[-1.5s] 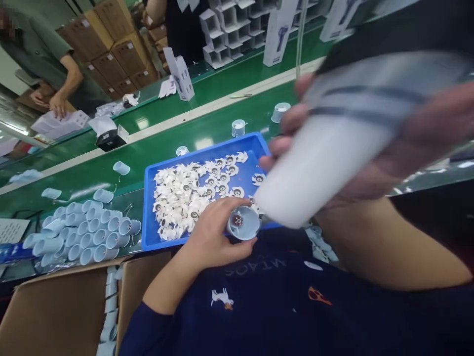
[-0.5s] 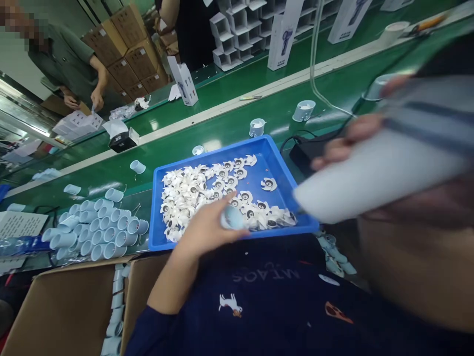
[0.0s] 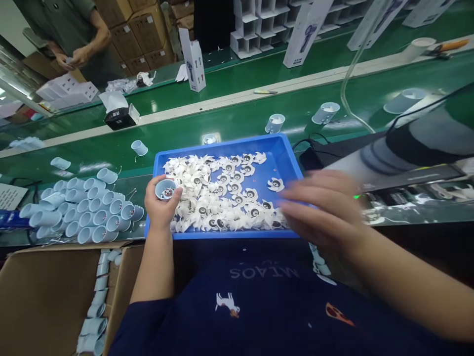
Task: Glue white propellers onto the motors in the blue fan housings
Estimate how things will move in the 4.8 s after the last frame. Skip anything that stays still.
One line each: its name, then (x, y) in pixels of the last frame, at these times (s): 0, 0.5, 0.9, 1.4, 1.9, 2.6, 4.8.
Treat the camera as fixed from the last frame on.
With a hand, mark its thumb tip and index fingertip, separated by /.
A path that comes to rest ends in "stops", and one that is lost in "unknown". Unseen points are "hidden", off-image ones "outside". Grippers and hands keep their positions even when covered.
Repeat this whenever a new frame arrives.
white glue bottle with black tape: (404, 150) (404, 150) (404, 150) (404, 150) (404, 150) (404, 150) (403, 111)
light blue fan housing: (165, 190) (165, 196) (164, 196) (166, 198) (158, 196) (227, 216) hidden
light blue fan housing: (139, 147) (139, 147) (139, 147) (139, 147) (139, 147) (139, 147) (248, 218)
left hand: (182, 188)/(166, 178) (186, 192)/(173, 182) (187, 193)/(174, 182) (188, 195)/(176, 183) (183, 194)/(162, 182) (238, 230)/(232, 195) (271, 227)/(257, 187)
right hand: (261, 201)/(255, 188) (238, 192)/(241, 181) (242, 192)/(237, 189) (242, 198)/(236, 197) (225, 198)/(229, 196) (256, 206)/(251, 200) unknown

